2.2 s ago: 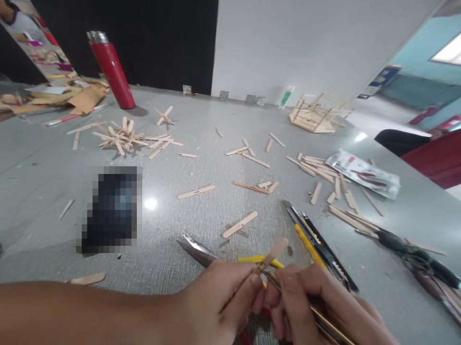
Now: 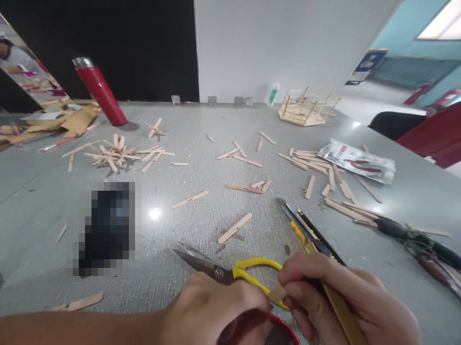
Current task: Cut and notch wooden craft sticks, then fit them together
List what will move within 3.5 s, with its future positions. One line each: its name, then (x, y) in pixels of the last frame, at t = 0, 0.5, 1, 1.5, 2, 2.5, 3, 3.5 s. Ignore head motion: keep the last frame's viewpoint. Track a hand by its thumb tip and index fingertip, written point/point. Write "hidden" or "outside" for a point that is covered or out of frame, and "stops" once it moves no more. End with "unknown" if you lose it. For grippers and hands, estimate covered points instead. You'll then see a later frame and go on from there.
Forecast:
gold utility knife: hidden (344, 303) (335, 282) (317, 246) (313, 247) (289, 244) (283, 243) (296, 293)
notched wooden craft stick: (277, 293) (273, 287) (259, 253) (257, 256) (254, 255) (251, 255) (252, 255) (246, 243)
left hand: (251, 305)/(256, 314) (270, 305)/(264, 293) (258, 262)/(260, 284) (261, 267)/(261, 292) (268, 277)/(256, 293) (260, 270)/(255, 292) (257, 266)/(253, 289) (253, 258)/(259, 270)

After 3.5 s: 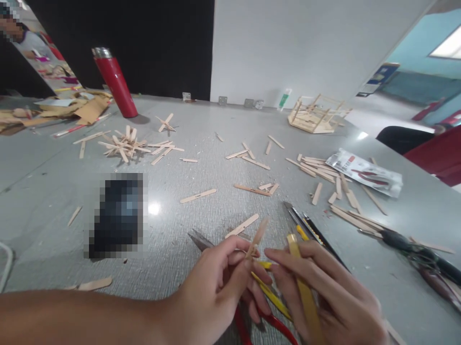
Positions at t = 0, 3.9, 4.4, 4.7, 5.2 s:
gold utility knife: (305, 292) hidden hidden (338, 226) (337, 225)
notched wooden craft stick: (256, 241) (278, 262) (261, 249) (257, 242) (250, 234)
left hand: (264, 256)/(267, 268) (284, 275)/(278, 307) (263, 267)/(260, 283) (263, 256)/(257, 269) (261, 247)/(251, 259)

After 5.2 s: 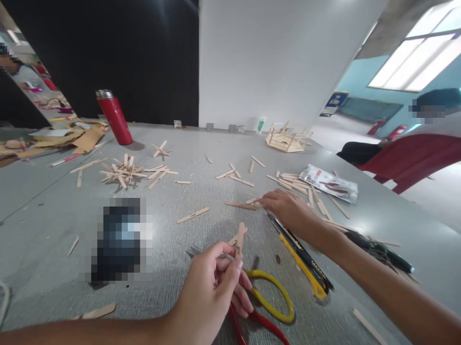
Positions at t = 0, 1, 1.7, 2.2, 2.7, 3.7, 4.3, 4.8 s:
notched wooden craft stick: (239, 243) (240, 236) (248, 250) (250, 254) (249, 263) (233, 241) (226, 245) (206, 252)
short wooden stick piece: (259, 203) (245, 250) (247, 264) (250, 262) (255, 267) (246, 262) hidden hidden
left hand: (248, 253)/(242, 265) (245, 254)/(248, 247) (239, 280)/(248, 252) (250, 262)/(253, 262) (257, 258)/(253, 256) (229, 253)/(229, 253) (224, 244)/(221, 234) (202, 187)/(203, 192)
right hand: (265, 207)/(260, 205) (250, 258)/(247, 263) (246, 267)/(248, 281) (245, 260)/(252, 276) (253, 259)/(259, 275) (249, 254)/(251, 271) (290, 217)/(292, 215) (242, 208)/(244, 204)

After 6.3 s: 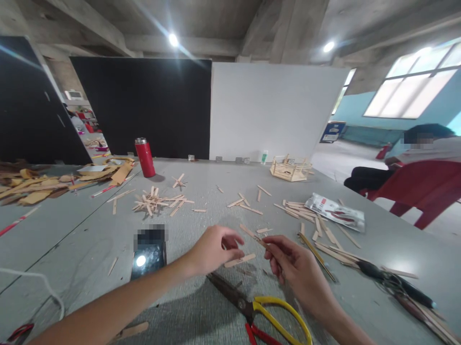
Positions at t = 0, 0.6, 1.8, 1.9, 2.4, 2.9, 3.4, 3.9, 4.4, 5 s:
darker notched craft stick: (255, 238) (274, 233) (285, 247) (284, 249) (291, 249) (287, 245) (297, 247) (284, 253) (281, 253) (282, 247)
pale notched craft stick: (240, 261) (245, 247) (264, 244) (266, 247) (268, 249) (260, 235) (264, 239) (278, 256) (282, 257) (280, 250)
left hand: (246, 254)/(246, 244) (244, 254)/(243, 244) (258, 231)/(252, 240) (260, 235)/(254, 241) (262, 240)/(255, 245) (253, 228)/(249, 231) (257, 236)/(249, 236) (272, 255)/(265, 252) (273, 258)/(273, 262) (262, 240)/(270, 255)
right hand: (266, 241)/(263, 244) (280, 240)/(274, 246) (282, 265)/(274, 273) (281, 266)/(274, 275) (291, 267)/(283, 272) (289, 260)/(279, 263) (291, 255)/(282, 261) (282, 265)/(272, 271) (279, 264)/(271, 275) (283, 260)/(275, 271)

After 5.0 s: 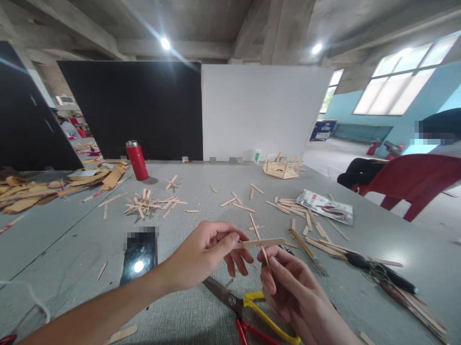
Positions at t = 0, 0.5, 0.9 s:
darker notched craft stick: (259, 239) (259, 236) (287, 214)
pale notched craft stick: (260, 242) (259, 239) (232, 230)
left hand: (245, 235)/(254, 249) (245, 240)/(250, 250) (225, 232)/(225, 230)
right hand: (266, 253)/(259, 264) (270, 249)/(266, 260) (291, 230)/(285, 234)

